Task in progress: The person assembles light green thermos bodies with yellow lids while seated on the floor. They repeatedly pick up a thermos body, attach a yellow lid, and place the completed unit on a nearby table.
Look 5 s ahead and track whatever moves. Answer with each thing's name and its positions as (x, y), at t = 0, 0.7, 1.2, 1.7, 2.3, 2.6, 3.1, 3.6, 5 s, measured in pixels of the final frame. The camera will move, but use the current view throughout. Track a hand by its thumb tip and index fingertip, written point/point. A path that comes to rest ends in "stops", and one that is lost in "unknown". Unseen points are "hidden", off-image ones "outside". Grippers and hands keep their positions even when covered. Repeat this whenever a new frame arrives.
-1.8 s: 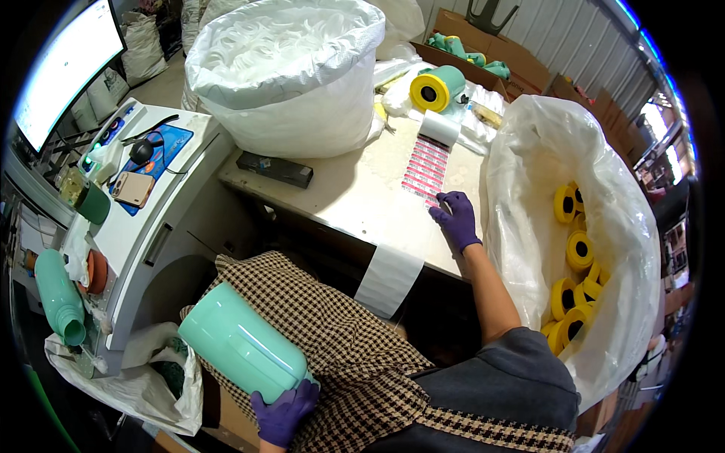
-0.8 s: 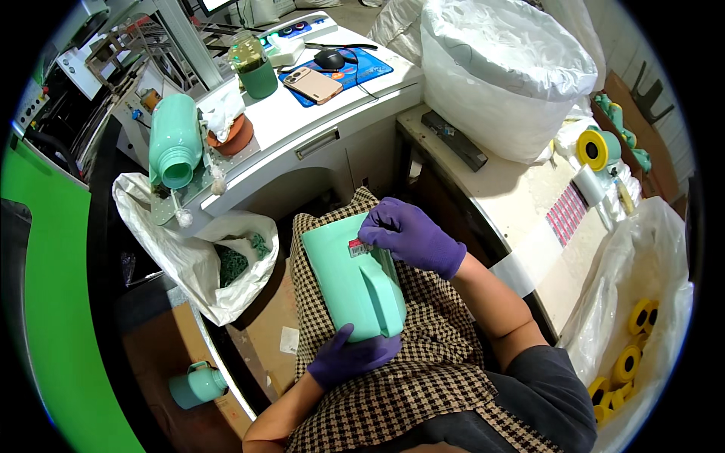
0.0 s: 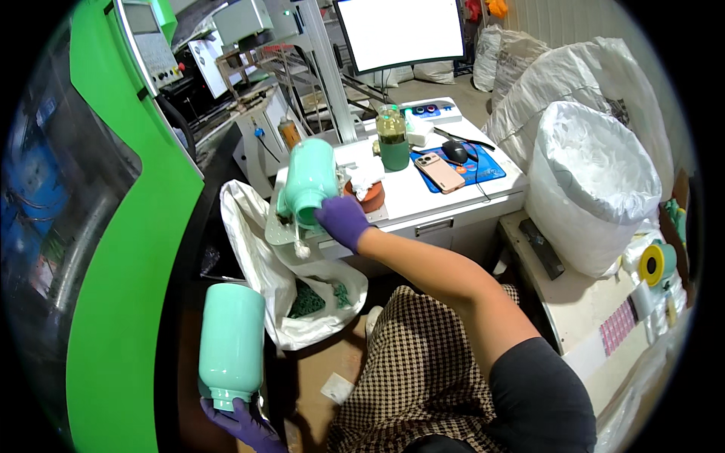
light green thermos body: (232, 342) (314, 172) (325, 166) (314, 175) stops
light green thermos body: (310, 179) (473, 391) (470, 393) (552, 416) (455, 355) (459, 341) (472, 347) (470, 351) hidden
yellow round lid: hidden hidden hidden hidden hidden hidden (539, 309) (502, 325) hidden
left hand: (234, 399)/(210, 392) (336, 210)/(311, 194) (337, 207)/(303, 188) (455, 399)/(488, 353) (362, 315)/(366, 294) (360, 323)/(357, 297) (362, 336)/(373, 324) (356, 353)/(353, 340) (431, 372)/(434, 365)
right hand: (331, 220)/(325, 216) (512, 408)/(522, 389) (476, 414)/(484, 394) (497, 397)/(499, 363) unknown

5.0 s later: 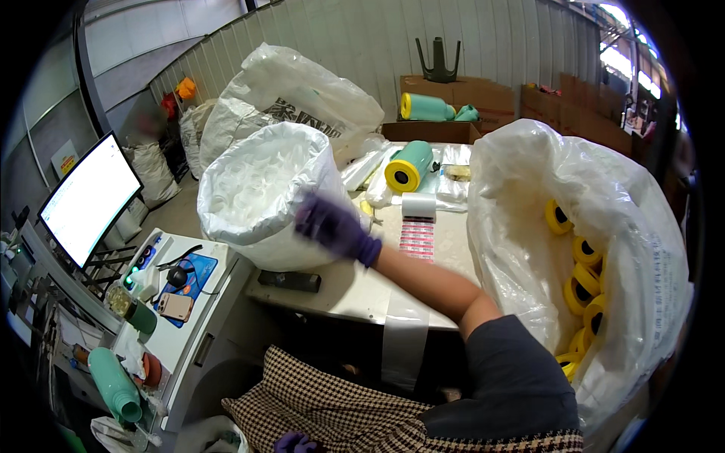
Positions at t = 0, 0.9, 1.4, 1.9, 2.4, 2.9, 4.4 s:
left hand: (297, 444)/(297, 437) outside outside outside outside outside/(274, 452) outside
right hand: (321, 201)/(308, 204) (283, 442)/(261, 440) outside outside outside outside outside/(181, 425)

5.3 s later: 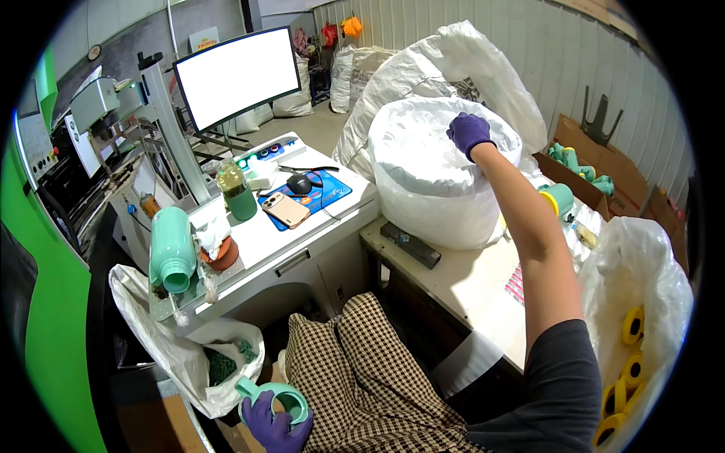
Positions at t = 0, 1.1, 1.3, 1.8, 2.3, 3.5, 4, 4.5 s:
light green thermos body: (275, 408) (249, 402) (250, 402) (247, 401) (290, 371) (335, 372) (327, 373) (205, 411)
red and white sticker: hidden hidden hidden hidden hidden (343, 341) (324, 342) hidden
left hand: (306, 414)/(287, 420) (285, 401)/(257, 389) (287, 403)/(259, 390) (307, 404)/(276, 382) (326, 424)/(322, 408) (327, 421)/(358, 421) (350, 436)/(359, 433) outside
right hand: (448, 137)/(452, 131) (300, 417)/(286, 412) (296, 416)/(283, 414) (310, 411)/(292, 409) (379, 396)/(369, 382) (351, 332)/(353, 329) (333, 332)/(340, 303) (208, 291)/(190, 282)

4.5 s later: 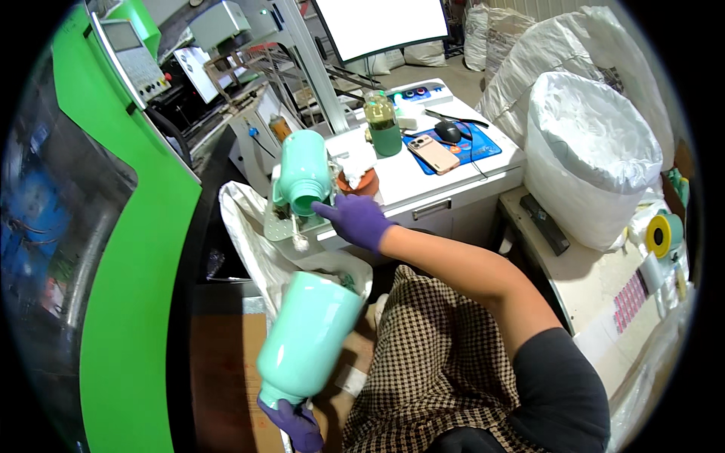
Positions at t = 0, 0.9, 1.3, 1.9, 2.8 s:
light green thermos body: (305, 170) (474, 377) (438, 392) (470, 390) (392, 317)
light green thermos body: (308, 337) (311, 167) (308, 164) (346, 166) (346, 166)
left hand: (292, 393)/(268, 376) (338, 197)/(311, 185) (340, 198)/(305, 182) (434, 420)/(464, 377) (323, 318)/(321, 297)
right hand: (348, 214)/(331, 201) (518, 398)/(530, 376) (463, 423)/(473, 403) (528, 380)/(529, 350) unknown

